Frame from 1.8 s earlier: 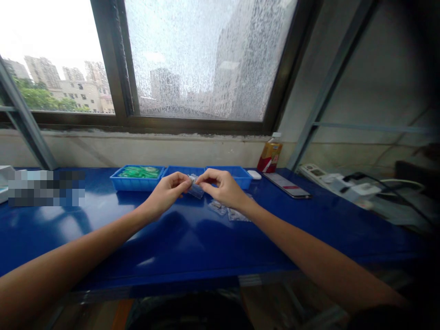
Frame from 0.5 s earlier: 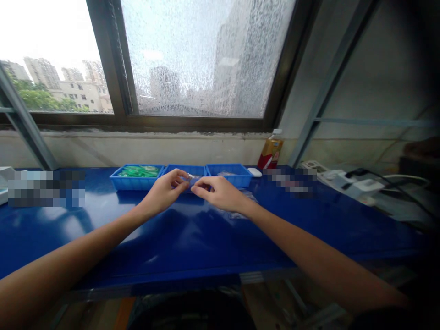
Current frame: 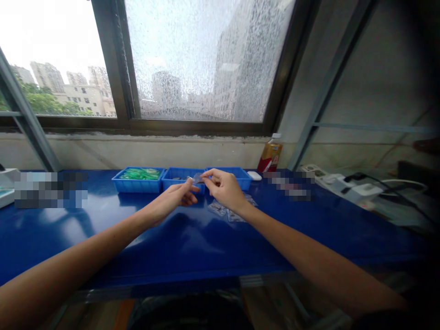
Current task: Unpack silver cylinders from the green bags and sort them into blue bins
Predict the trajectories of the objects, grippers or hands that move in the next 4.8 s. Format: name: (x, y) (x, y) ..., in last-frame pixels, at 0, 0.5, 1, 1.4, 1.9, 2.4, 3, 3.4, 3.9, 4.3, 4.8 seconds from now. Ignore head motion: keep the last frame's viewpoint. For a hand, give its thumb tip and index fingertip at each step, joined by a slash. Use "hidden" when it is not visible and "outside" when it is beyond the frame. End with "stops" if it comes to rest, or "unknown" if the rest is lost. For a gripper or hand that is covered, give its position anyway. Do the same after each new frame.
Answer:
small clear plastic bag: (197, 180) (194, 184) (221, 157) hidden hidden hidden hidden hidden hidden hidden hidden
small clear plastic bag: (217, 209) (217, 209) (217, 209) (212, 208) (211, 204) (199, 202) (195, 186) (192, 179) (204, 168) hidden hidden
left hand: (193, 182)/(200, 190) (191, 185)/(192, 187) (201, 212)/(205, 210) (201, 214)/(203, 213) (197, 209)/(199, 209) (197, 197)/(193, 206) (192, 192)/(195, 190) (190, 180)/(191, 187) (193, 192)/(195, 192) (200, 211)/(201, 210) (201, 209)/(202, 211)
right hand: (203, 180)/(200, 181) (197, 181)/(196, 192) (221, 163)/(220, 160) (216, 213)/(217, 206) (217, 208)/(203, 200) (205, 202)/(203, 201) (199, 179)/(201, 191) (201, 184)/(194, 185) (211, 171)/(210, 171) (225, 198)/(227, 195) (216, 195)/(216, 198)

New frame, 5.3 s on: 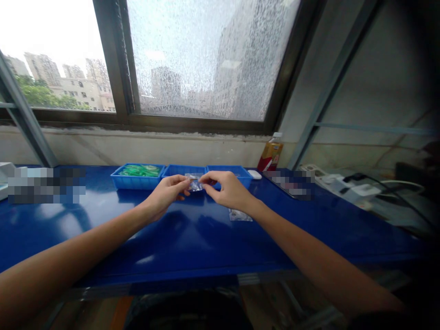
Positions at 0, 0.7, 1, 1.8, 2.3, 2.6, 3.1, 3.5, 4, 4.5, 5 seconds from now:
small clear plastic bag: (195, 183) (227, 153) hidden hidden hidden hidden hidden hidden hidden hidden hidden
small clear plastic bag: (240, 215) (240, 215) (240, 212) (195, 191) (198, 187) (226, 155) hidden hidden hidden hidden hidden
small clear plastic bag: hidden hidden hidden (235, 215) (235, 215) (235, 215) (214, 211) (204, 180) (198, 177) (224, 157) hidden
left hand: (193, 181)/(191, 183) (210, 206)/(213, 197) (233, 234)/(237, 217) (190, 185)/(196, 198) (193, 193)/(195, 193) (221, 206)/(218, 199) (203, 202)/(204, 203) (195, 184)/(198, 185) (195, 177)/(192, 181) (202, 197)/(208, 190) (206, 209)/(210, 204)
right hand: (203, 185)/(200, 185) (228, 157)/(228, 158) (225, 176)/(225, 176) (203, 192)/(197, 191) (197, 182)/(197, 192) (227, 159)/(225, 159) (208, 176)/(211, 182) (205, 176)/(203, 175) (200, 185)/(199, 183) (224, 162)/(223, 159) (240, 198)/(238, 195)

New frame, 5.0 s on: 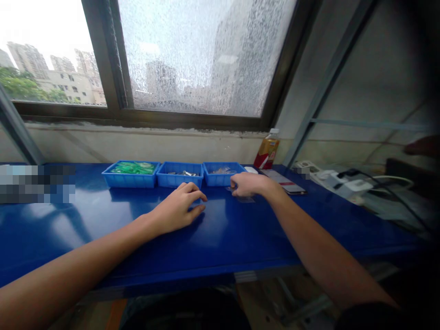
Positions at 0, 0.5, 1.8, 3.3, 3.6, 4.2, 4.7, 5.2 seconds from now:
small clear plastic bag: (232, 190) (198, 188) (196, 172) (196, 180) (195, 180) (230, 144) hidden hidden
small clear plastic bag: hidden (225, 205) (225, 205) (225, 205) (225, 205) (225, 205) (207, 201) (201, 174)
left hand: (203, 207)/(207, 202) (194, 174)/(197, 195) (190, 177)/(192, 178) (187, 185)/(197, 184) (192, 176)/(194, 182) (215, 199)/(212, 194) (203, 199)/(206, 198) (194, 180)/(198, 183)
right hand: (237, 195)/(235, 192) (206, 185)/(210, 187) (200, 175)/(195, 180) (203, 178)/(199, 172) (203, 180)/(194, 182) (232, 147)/(228, 146) (208, 168)/(211, 175) (206, 175)/(206, 177)

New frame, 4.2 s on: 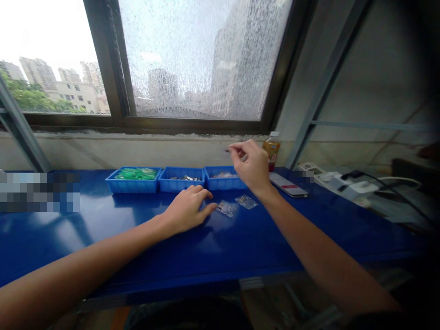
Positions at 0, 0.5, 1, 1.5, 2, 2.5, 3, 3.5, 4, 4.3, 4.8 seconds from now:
small clear plastic bag: (227, 209) (208, 206) (201, 179) (199, 182) hidden hidden hidden hidden hidden hidden hidden
small clear plastic bag: (246, 202) (246, 202) (246, 202) (246, 202) (246, 202) (236, 202) (200, 198) (206, 202) (196, 187) (190, 177) (230, 151)
left hand: (216, 204)/(213, 198) (204, 204)/(206, 203) (195, 185)/(198, 188) (195, 186)/(196, 185) (202, 201)/(206, 198) (204, 205)/(208, 206) (199, 183)/(206, 197) (200, 206)/(199, 199) (195, 181)/(197, 200) (194, 182)/(195, 182) (196, 192)/(200, 177)
right hand: (231, 152)/(227, 151) (208, 173)/(212, 180) (206, 179)/(207, 181) (204, 186)/(201, 176) (234, 181)/(240, 174) (235, 200)/(232, 200) (205, 191)/(201, 194) (211, 200)/(213, 195) (204, 189)/(204, 190) (196, 190)/(198, 196) (230, 160)/(229, 157)

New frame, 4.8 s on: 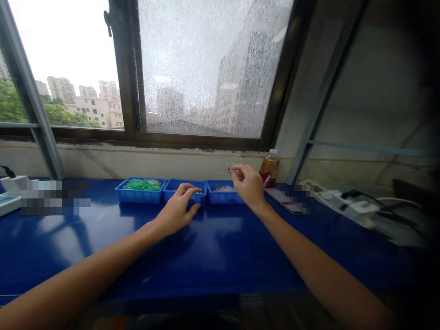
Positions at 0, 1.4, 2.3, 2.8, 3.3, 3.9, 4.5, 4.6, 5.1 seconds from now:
blue plastic bin: (185, 189) (186, 190) (191, 190) (194, 192) (196, 190) stops
blue plastic bin: (223, 192) (222, 187) (218, 191) (216, 192) (214, 190) (213, 189) stops
pile of silver cylinders: hidden (186, 189) (192, 192) hidden hidden hidden hidden hidden (200, 221)
left hand: (198, 205)/(202, 191) (180, 200)/(181, 197) (183, 195)/(190, 189) (188, 198)/(198, 191) (188, 197)/(200, 190) (199, 197)/(200, 181) (198, 202)/(196, 182) stops
right hand: (230, 175)/(230, 172) (232, 185)/(237, 187) (232, 186)/(230, 184) (223, 186)/(223, 181) (213, 188)/(216, 181) (207, 192)/(212, 182) (208, 196)/(214, 181) stops

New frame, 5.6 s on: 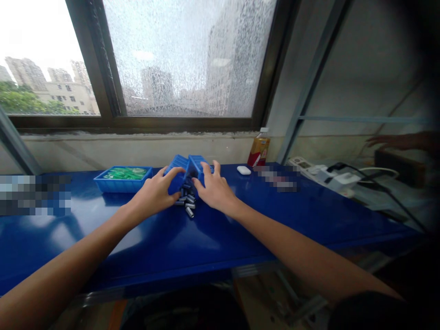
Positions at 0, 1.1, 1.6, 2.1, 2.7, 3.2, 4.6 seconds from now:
blue plastic bin: (177, 171) (161, 152) hidden hidden (177, 163) (171, 163) (170, 166)
blue plastic bin: (198, 169) (206, 165) (214, 154) (217, 158) (211, 161) (210, 159) (210, 163)
left hand: (179, 191)/(185, 171) (161, 137)/(157, 131) unknown
right hand: (196, 179)/(202, 163) (223, 175)/(212, 161) (225, 152)/(230, 148) (228, 152)/(230, 153) (200, 159)/(195, 157) (196, 167)/(191, 160) (185, 177)/(184, 174)

